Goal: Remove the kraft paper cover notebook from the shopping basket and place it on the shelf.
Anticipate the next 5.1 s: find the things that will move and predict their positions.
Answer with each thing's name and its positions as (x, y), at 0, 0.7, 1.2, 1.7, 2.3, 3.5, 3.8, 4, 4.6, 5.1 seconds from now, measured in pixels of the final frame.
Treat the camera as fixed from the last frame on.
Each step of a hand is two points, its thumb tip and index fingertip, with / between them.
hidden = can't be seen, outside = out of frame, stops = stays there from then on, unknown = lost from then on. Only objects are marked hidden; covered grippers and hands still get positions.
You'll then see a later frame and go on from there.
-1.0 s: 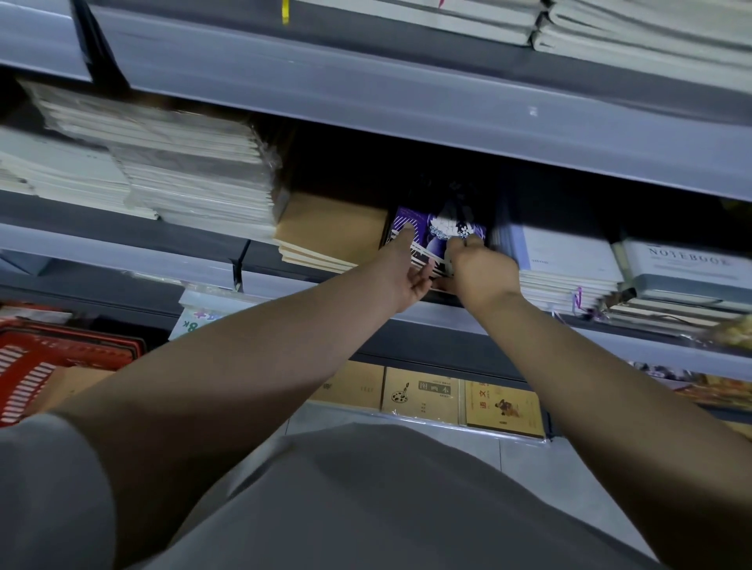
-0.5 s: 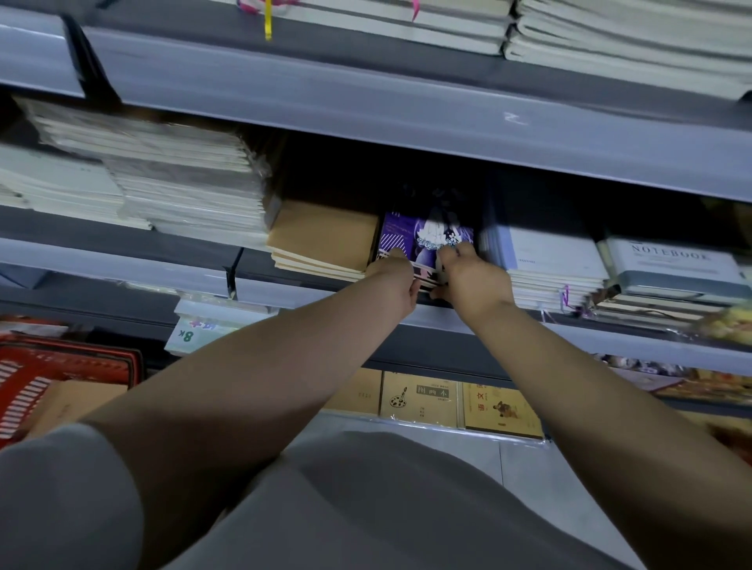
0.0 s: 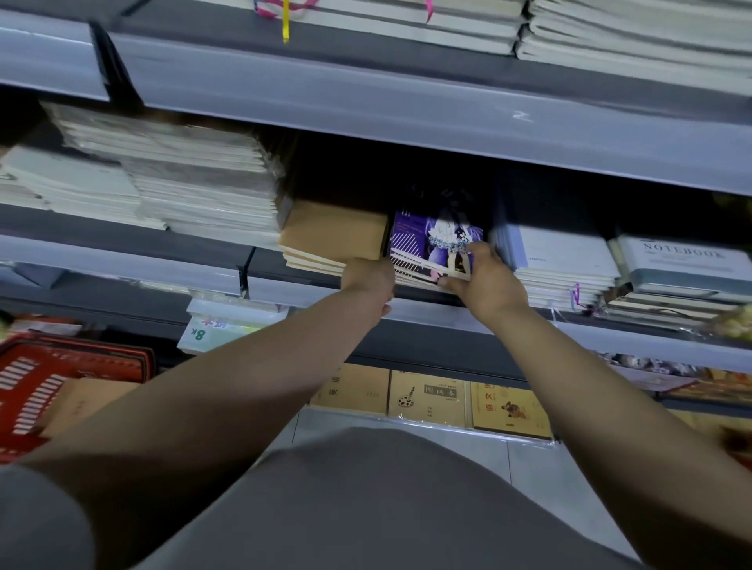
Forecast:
left hand: (386, 265)/(392, 271) (396, 246)/(392, 252) (395, 246)/(393, 243) (392, 252)/(391, 247) (392, 253)/(387, 246) (348, 251)/(337, 218) (306, 268)/(285, 231) (299, 260)/(288, 234) (295, 258)/(291, 235) (296, 264)/(285, 228)
right hand: (440, 279)/(466, 248) (438, 284)/(466, 271) (442, 289)/(465, 276) (451, 294)/(476, 275) (452, 296)/(477, 272) (457, 293)/(479, 274) (459, 293)/(481, 273) (461, 291)/(486, 263) (448, 280)/(439, 253) (458, 283)/(452, 265)

